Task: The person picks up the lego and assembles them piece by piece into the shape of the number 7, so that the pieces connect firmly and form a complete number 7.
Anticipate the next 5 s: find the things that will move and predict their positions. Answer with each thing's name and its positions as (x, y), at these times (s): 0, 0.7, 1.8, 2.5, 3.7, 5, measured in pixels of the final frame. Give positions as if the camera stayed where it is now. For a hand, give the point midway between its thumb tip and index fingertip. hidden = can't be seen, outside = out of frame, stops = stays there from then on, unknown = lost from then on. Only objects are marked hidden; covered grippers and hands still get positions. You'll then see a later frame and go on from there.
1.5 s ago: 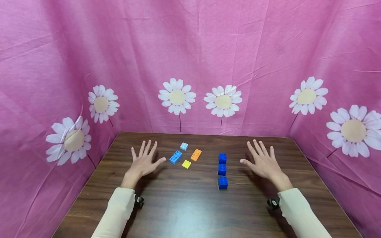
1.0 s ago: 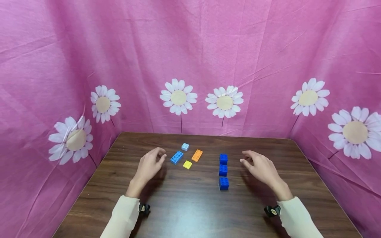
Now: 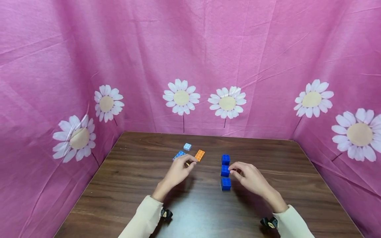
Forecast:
dark blue square brick: (225, 171) (225, 171) (225, 170) (221, 172) (208, 177) (207, 177)
dark blue square brick: (226, 184) (226, 184) (226, 184) (226, 185) (225, 182) (211, 167)
left hand: (200, 164) (221, 167) (231, 172) (227, 174) (213, 179) (211, 180)
right hand: (234, 173) (228, 183) (230, 186) (229, 188) (228, 184) (214, 170)

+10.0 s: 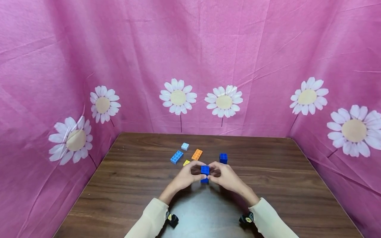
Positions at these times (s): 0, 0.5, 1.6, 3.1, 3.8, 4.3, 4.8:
dark blue square brick: (223, 158) (223, 158) (223, 158) (223, 159) (219, 157) (214, 157) (210, 159)
right hand: (211, 175) (213, 173) (229, 156) (227, 160) (222, 158) (218, 158) (213, 161)

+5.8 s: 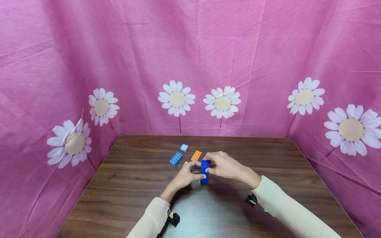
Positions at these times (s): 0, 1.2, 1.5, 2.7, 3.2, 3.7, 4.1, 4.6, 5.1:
dark blue square brick: (204, 180) (204, 180) (204, 180) (208, 179) (214, 174) (221, 169) stops
dark blue square brick: (204, 174) (205, 173) (204, 173) (209, 172) (215, 168) (221, 163) stops
dark blue square brick: (205, 165) (205, 166) (205, 165) (209, 164) (216, 160) (223, 156) stops
left hand: (209, 174) (209, 173) (209, 173) (213, 171) (219, 167) (210, 156) (204, 152) (204, 158) (203, 159)
right hand: (208, 169) (208, 169) (208, 169) (210, 167) (218, 163) (225, 158) stops

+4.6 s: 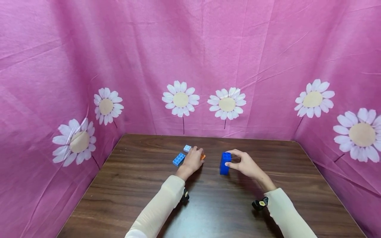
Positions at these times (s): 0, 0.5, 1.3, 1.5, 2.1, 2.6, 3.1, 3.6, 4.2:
orange rectangular lego plate: (202, 157) (203, 157) (206, 151) (207, 147) (217, 147) (224, 152) stops
left hand: (207, 159) (206, 160) (211, 152) (214, 149) (225, 150) (232, 155) (232, 158) stops

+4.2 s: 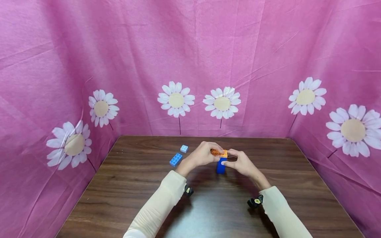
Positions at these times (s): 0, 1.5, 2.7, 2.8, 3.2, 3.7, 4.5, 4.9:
dark blue square brick: (221, 171) (221, 171) (235, 169) stops
dark blue square brick: (221, 165) (221, 165) (237, 164) stops
dark blue square brick: (223, 159) (223, 159) (238, 158) stops
orange rectangular lego plate: (219, 153) (220, 154) (236, 152) stops
left hand: (227, 157) (227, 158) (201, 158) (197, 159) (191, 160) (186, 159) (180, 157) (181, 161)
right hand: (225, 160) (225, 160) (244, 156) (245, 156) (244, 156) (251, 152) (202, 163) (192, 169)

